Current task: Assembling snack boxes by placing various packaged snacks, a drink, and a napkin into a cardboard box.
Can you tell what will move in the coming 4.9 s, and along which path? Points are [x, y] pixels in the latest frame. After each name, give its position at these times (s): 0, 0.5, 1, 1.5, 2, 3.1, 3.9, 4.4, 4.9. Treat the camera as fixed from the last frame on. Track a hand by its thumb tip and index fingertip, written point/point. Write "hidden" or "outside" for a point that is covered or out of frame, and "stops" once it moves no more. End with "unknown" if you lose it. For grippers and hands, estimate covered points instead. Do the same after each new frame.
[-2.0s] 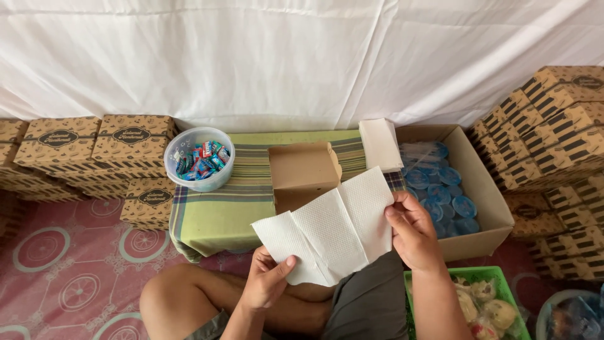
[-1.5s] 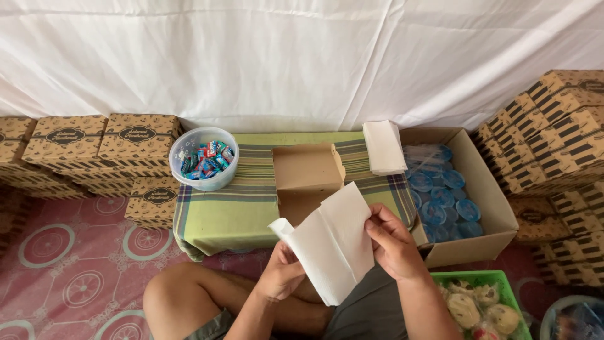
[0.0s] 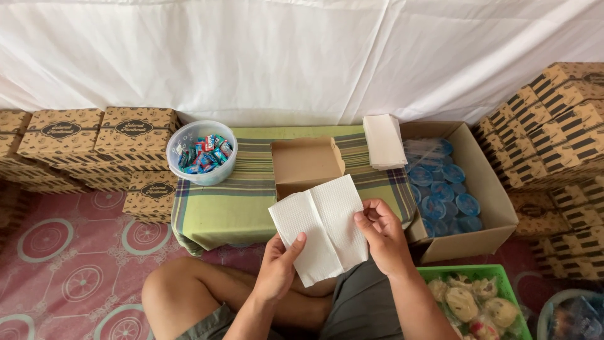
white paper napkin: [320, 229] [331, 242] [327, 237] [323, 231] [320, 228] [320, 242] [327, 259] [328, 265] [323, 260]
left hand: [299, 237]/[309, 230] [308, 266]/[311, 262] [283, 262]/[301, 253] [297, 244]/[265, 212] [293, 236]/[290, 228] [305, 245]/[313, 239] [315, 258]/[315, 242] [310, 252]/[311, 246] [307, 252]/[307, 240]
right hand: [357, 219]/[355, 211] [365, 242]/[372, 248] [378, 243]/[363, 233] [359, 230]/[369, 217] [358, 231]/[368, 217] [333, 250]/[336, 223] [342, 234]/[342, 240] [345, 233]/[339, 236] [340, 237]/[338, 239]

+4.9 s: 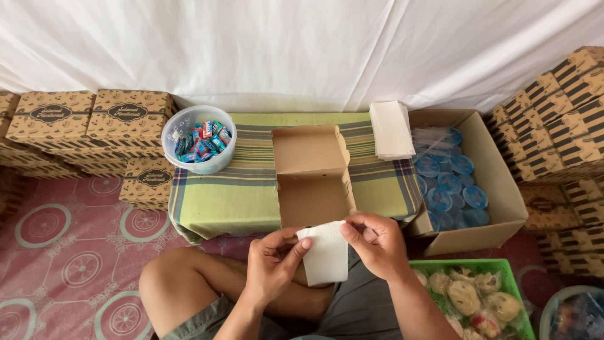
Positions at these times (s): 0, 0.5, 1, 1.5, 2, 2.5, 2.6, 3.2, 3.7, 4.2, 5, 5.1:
white paper napkin: [325, 253] [320, 253] [312, 253] [311, 246] [311, 243] [307, 246] [305, 245] [317, 249] [318, 252] [318, 247] [324, 246] [326, 247]
left hand: [308, 245]/[309, 233] [308, 253]/[306, 235] [318, 255]/[317, 239] [295, 242]/[302, 231] [293, 241]/[301, 231] [293, 243]/[299, 232] [288, 240]/[293, 230] [304, 258]/[285, 191] [311, 240]/[302, 222] [313, 245]/[300, 208] [319, 255]/[316, 219] [317, 256]/[317, 219]
right hand: [343, 230]/[341, 233] [330, 244]/[333, 238] [323, 252]/[322, 246] [330, 250]/[330, 247] [332, 252]/[333, 226] [333, 244]/[332, 243] [336, 245]/[340, 247] [331, 244]/[333, 245] [339, 233]/[336, 232] [334, 243]/[332, 237] [329, 246]/[328, 242] [329, 246]/[328, 243]

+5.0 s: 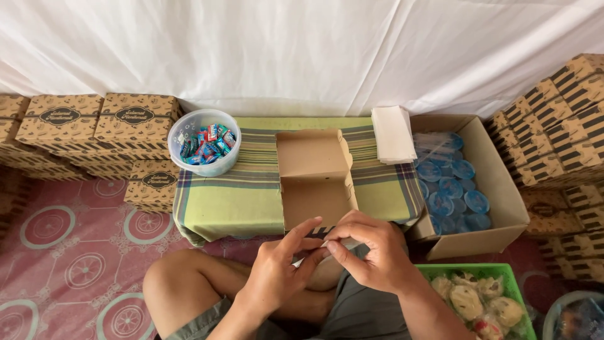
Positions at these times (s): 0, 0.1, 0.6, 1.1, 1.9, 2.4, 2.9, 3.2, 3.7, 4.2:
white paper napkin: [326, 247] [328, 248] [346, 242] [338, 245] [336, 250] [367, 239] [367, 232] [361, 246] [353, 248] [340, 252]
left hand: [320, 257]/[318, 220] [319, 257]/[319, 220] [304, 252]/[307, 233] [330, 259]/[324, 224] [340, 252]/[329, 213] [320, 249]/[317, 226] [330, 263]/[311, 206] [327, 247]/[311, 207] [303, 253]/[300, 208] [325, 250]/[312, 214]
right hand: [331, 248]/[330, 243] [331, 247]/[330, 244] [376, 227]/[375, 224] [355, 241]/[354, 236] [350, 245]/[348, 241] [393, 229]/[392, 227] [408, 223]/[407, 217] [394, 230]/[395, 197] [363, 231]/[364, 230] [355, 232]/[353, 229]

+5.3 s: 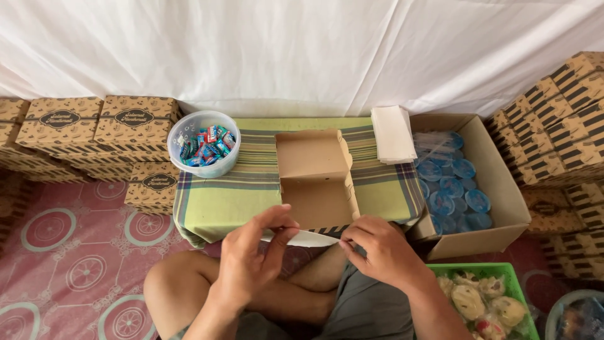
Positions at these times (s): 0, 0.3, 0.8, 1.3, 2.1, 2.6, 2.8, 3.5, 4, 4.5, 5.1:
white paper napkin: [310, 239] [303, 233] [340, 242] [315, 251] [321, 223] [298, 246] [299, 248] [293, 251] [292, 253] [315, 233] [314, 244]
left hand: [291, 230]/[285, 206] [272, 217]/[255, 198] [331, 282]/[308, 231] [309, 234]/[320, 249] [304, 248]/[292, 219] [296, 241]/[318, 229] [302, 245]/[322, 234] [292, 242]/[312, 228] [289, 244]/[311, 229] [304, 256]/[311, 240] [316, 261]/[313, 242]
right hand: [345, 245]/[346, 243] [349, 247]/[350, 247] [342, 246]/[335, 229] [319, 273]/[316, 272] [328, 249]/[331, 244] [322, 263]/[324, 239] [319, 256]/[322, 240] [322, 252]/[318, 244] [319, 261]/[313, 253] [338, 239]/[335, 230] [327, 249]/[323, 240]

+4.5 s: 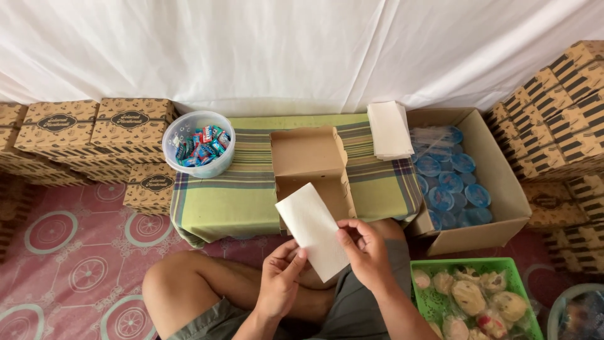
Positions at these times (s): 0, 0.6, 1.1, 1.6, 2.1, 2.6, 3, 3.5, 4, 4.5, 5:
white paper napkin: [314, 230] [313, 242] [314, 225] [314, 225] [324, 203] [318, 194] [315, 194] [313, 195] stops
left hand: [304, 254]/[310, 238] [315, 259]/[312, 240] [287, 242]/[292, 237] [283, 239]/[286, 231] [302, 189]/[305, 180] [303, 172]/[303, 168] [298, 172]/[310, 165] [295, 171]/[312, 159] [298, 175]/[307, 159] [300, 179]/[304, 157] [286, 174]/[298, 154]
right hand: [338, 236]/[335, 228] [326, 247]/[322, 238] [329, 240]/[322, 232] [332, 243]/[326, 235] [338, 214]/[346, 215] [341, 209]/[352, 196] [335, 211]/[345, 203] [324, 212]/[339, 202] [323, 202]/[337, 207] [335, 189]/[343, 170] [341, 164]/[331, 147]

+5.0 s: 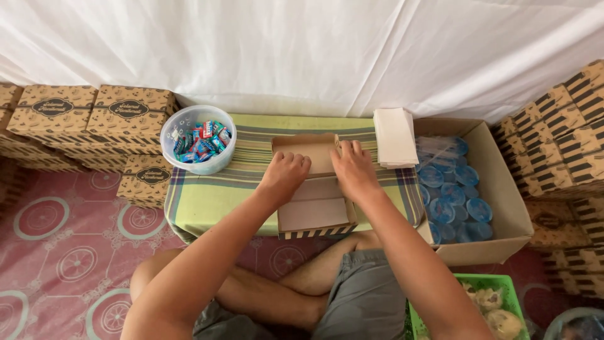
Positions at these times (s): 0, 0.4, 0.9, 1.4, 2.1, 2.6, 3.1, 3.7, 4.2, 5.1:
white paper napkin: [312, 202] [314, 203] [315, 205] [315, 205] [322, 212] [321, 214] [316, 203] [315, 196] [315, 196] [312, 205]
left hand: [289, 180]/[303, 160] [286, 184]/[300, 163] [292, 184]/[302, 162] [287, 180]/[297, 160] [325, 223]/[333, 202] [326, 229]/[335, 208] [287, 183]/[305, 163] [287, 182]/[297, 170] [287, 182]/[296, 172] [307, 195]/[309, 190]
right hand: [345, 173]/[336, 155] [339, 180]/[333, 157] [335, 181]/[328, 161] [335, 184]/[328, 159] [344, 190]/[345, 168] [349, 213]/[354, 193] [342, 184]/[332, 154] [303, 202]/[294, 194] [305, 209]/[301, 196] [328, 202]/[334, 201]

